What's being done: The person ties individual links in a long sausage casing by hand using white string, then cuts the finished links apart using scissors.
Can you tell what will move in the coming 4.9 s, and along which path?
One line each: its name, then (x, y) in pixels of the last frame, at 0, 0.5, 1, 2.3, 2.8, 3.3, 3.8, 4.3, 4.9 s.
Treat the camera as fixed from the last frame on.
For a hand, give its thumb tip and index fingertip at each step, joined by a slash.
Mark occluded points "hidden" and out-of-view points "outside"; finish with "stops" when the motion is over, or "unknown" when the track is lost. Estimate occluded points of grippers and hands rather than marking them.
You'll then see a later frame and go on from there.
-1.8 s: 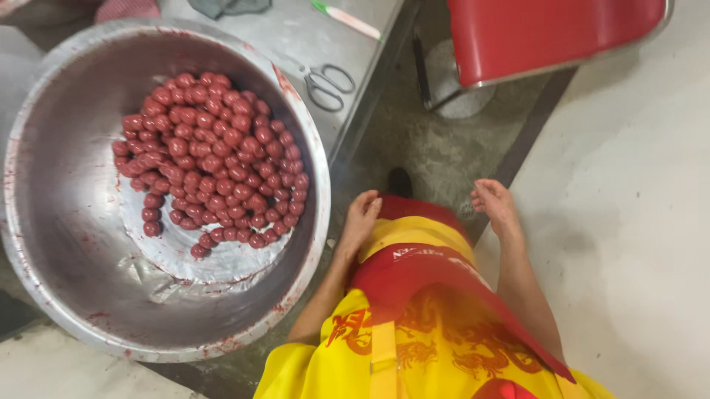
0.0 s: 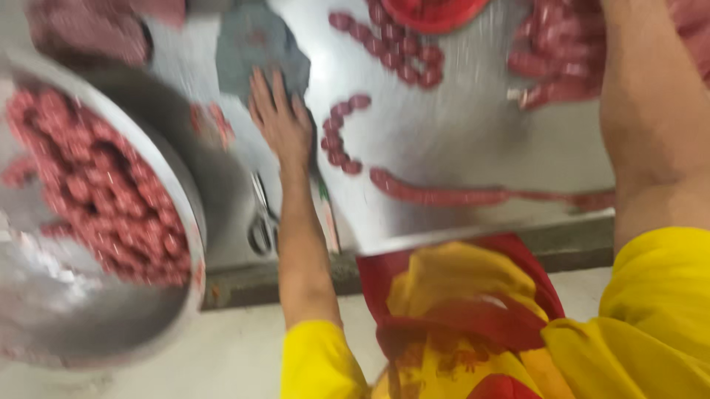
green and white string needle: (330, 216) (330, 216) (314, 222) (320, 278) (407, 136) (362, 153) (349, 164) (249, 318) outside
chain of tied sausage links: (332, 133) (332, 133) (332, 133) (359, 138) (349, 124) (348, 135) (359, 146) (372, 149) (373, 148)
long filled sausage casing: (488, 196) (536, 133) (521, 163) (546, 157) (556, 157) (534, 166) (515, 164) (527, 152) (532, 153)
left hand: (298, 96)/(277, 69) (391, 153)/(381, 134) (339, 212)/(316, 203) (331, 287)/(324, 281) (372, 135)/(356, 118) (371, 177)/(368, 162) (373, 182)/(357, 164) (303, 286)/(312, 279) (301, 359)/(328, 348)

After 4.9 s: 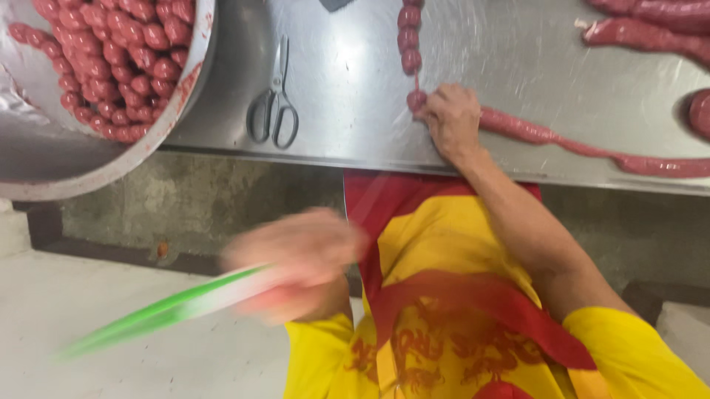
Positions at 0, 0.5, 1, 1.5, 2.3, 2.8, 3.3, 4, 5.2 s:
green and white string needle: (205, 299) (398, 155) (513, 70) (441, 102) (417, 179) (401, 160) (489, 84) (431, 104) (347, 127)
chain of tied sausage links: (410, 58) (410, 61) (385, 72) (411, 57) (422, 60) (408, 62) (398, 9) (418, 58) (433, 57)
long filled sausage casing: (571, 144) (586, 155) (580, 165) (588, 147) (595, 147) (608, 153) (594, 158) (593, 144) (603, 146)
left hand: (305, 271)/(332, 266) (388, 168)/(385, 148) (488, 89)/(480, 78) (424, 127)/(426, 100) (407, 204)/(426, 182) (389, 174)/(384, 154) (430, 43)/(432, 20) (416, 118)/(414, 97) (387, 157)/(393, 134)
right hand: (416, 114)/(426, 110) (443, 130)/(457, 103) (430, 157)/(433, 123) (444, 135)/(443, 117) (437, 123)/(449, 113) (458, 138)/(470, 115) (431, 122)/(439, 98) (452, 115)/(445, 104) (438, 114)/(448, 108)

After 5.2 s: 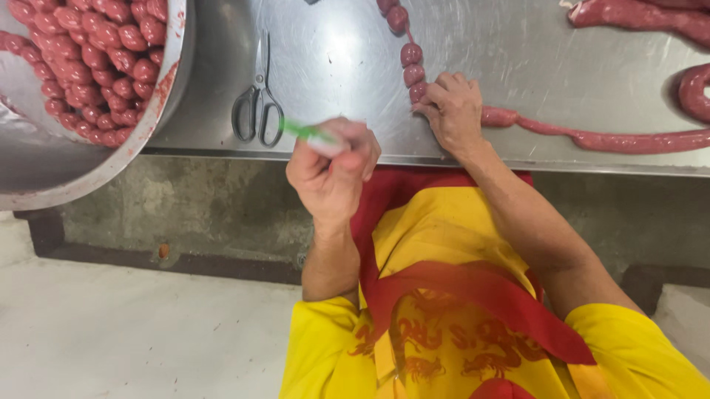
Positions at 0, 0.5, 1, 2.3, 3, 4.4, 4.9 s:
green and white string needle: (316, 137) (433, 122) (499, 59) (490, 202) (486, 188) (470, 89) (369, 65)
chain of tied sausage links: (412, 54) (420, 45) (397, 48) (418, 64) (419, 65) outside (387, 65)
long filled sausage casing: (582, 139) (596, 146) (592, 138) (585, 144) (596, 154) (582, 137) (583, 146)
left hand: (359, 165)/(365, 141) (419, 138)/(421, 112) (476, 83)/(473, 67) (478, 201)/(482, 188) (489, 199)/(491, 179) (430, 54)/(423, 39) (364, 87)/(366, 71)
right hand: (419, 112)/(428, 107) (450, 116)/(459, 94) (437, 137)/(442, 107) (441, 119)/(451, 115) (439, 126)/(449, 120) (418, 129)/(425, 104) (441, 136)/(442, 114)

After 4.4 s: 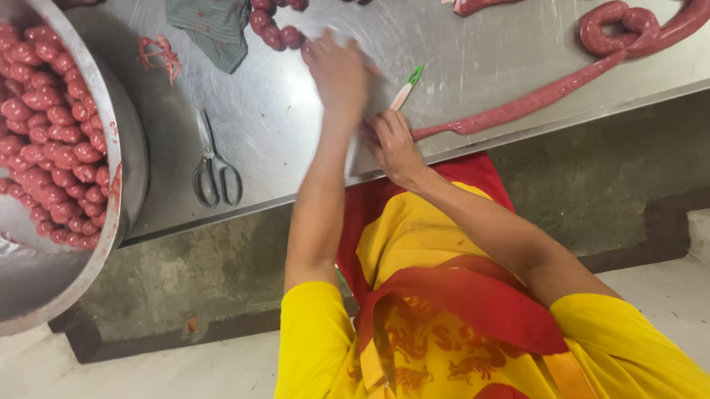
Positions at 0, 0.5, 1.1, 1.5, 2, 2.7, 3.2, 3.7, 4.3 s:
green and white string needle: (404, 93) (288, 103) (304, 111) (255, 344) (53, 392) (418, 61) (338, 139) (389, 159) (316, 291)
chain of tied sausage links: (292, 39) (318, 94) (323, 90) (328, 94) (312, 71) (323, 65) (318, 95) (327, 104) (338, 99)
long filled sausage casing: (521, 107) (519, 117) (518, 116) (515, 118) (518, 120) (540, 106) (528, 114) (524, 110) (529, 114)
left hand: (364, 71)/(353, 59) (296, 121)/(293, 107) (322, 113)/(320, 102) (286, 321)/(300, 299) (90, 387)/(95, 333) (408, 92)/(390, 81) (333, 158)/(331, 135) (386, 160)/(380, 148) (345, 295)/(359, 280)
right hand: (368, 142)/(366, 118) (390, 143)/(382, 123) (370, 148)/(376, 125) (370, 145)/(381, 133) (355, 130)/(361, 124) (399, 135)/(393, 114) (391, 153)/(383, 135) (388, 154)/(387, 135) (387, 142)/(390, 140)

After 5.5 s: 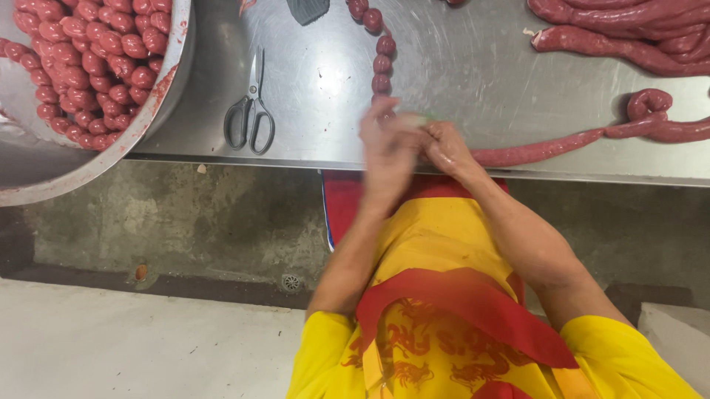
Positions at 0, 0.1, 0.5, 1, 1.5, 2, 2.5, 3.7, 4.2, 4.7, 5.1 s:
green and white string needle: (410, 121) (202, 137) (388, 187) (463, 156) (318, 160) (451, 124) (207, 141) (314, 105) stops
gray-handled scissors: (252, 102) (252, 102) (252, 102) (252, 102) (252, 102) (252, 102) (252, 102) (386, 179) (341, 180) (298, 156) (338, 151)
chain of tied sausage links: (383, 64) (379, 75) (376, 73) (375, 84) (385, 73) (386, 79) (387, 85) (377, 69) (340, 58) (330, 13) (373, 50)
long filled sausage casing: (566, 144) (567, 148) (563, 149) (571, 147) (568, 145) (567, 144) (552, 149) (559, 141) stops
left hand: (394, 137)/(394, 125) (248, 161)/(275, 166) (385, 195)/(385, 180) (455, 163)/(453, 149) (321, 167)/(320, 176) (425, 139)/(425, 121) (269, 141)/(282, 146) (386, 213)/(393, 176) (359, 202)/(362, 173) (321, 171)/(323, 157) (357, 170)/(361, 151)
right hand: (424, 146)/(416, 136) (428, 133)/(426, 131) (424, 119)/(422, 121) (421, 134)/(414, 137) (420, 120)/(421, 120) (435, 145)/(445, 123) (411, 145)/(416, 141) (425, 138)/(412, 129) (447, 128)/(449, 100) (326, 64)/(336, 38) (406, 83)/(403, 55)

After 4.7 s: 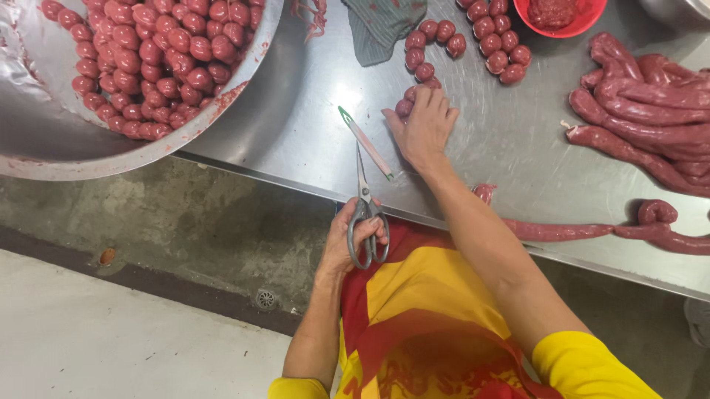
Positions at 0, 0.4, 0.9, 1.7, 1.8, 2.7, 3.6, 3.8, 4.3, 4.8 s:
gray-handled scissors: (365, 205) (402, 206) (441, 186) (440, 181) (440, 181) (433, 183) (438, 175) stops
chain of tied sausage links: (424, 75) (449, 117) (452, 121) (453, 121) (453, 120) (455, 120) (448, 106) stops
left hand: (377, 220)/(378, 204) (409, 225)/(412, 206) (441, 201)/(446, 192) (440, 196)/(445, 189) (440, 196)/(445, 188) (433, 197)/(437, 187) (440, 186)/(443, 182) stops
right hand: (396, 114)/(416, 95) (465, 150)/(471, 126) (457, 146)/(460, 126) (458, 145)/(457, 136) (458, 144)/(458, 136) (456, 147)/(463, 124) (454, 138)/(454, 122) stops

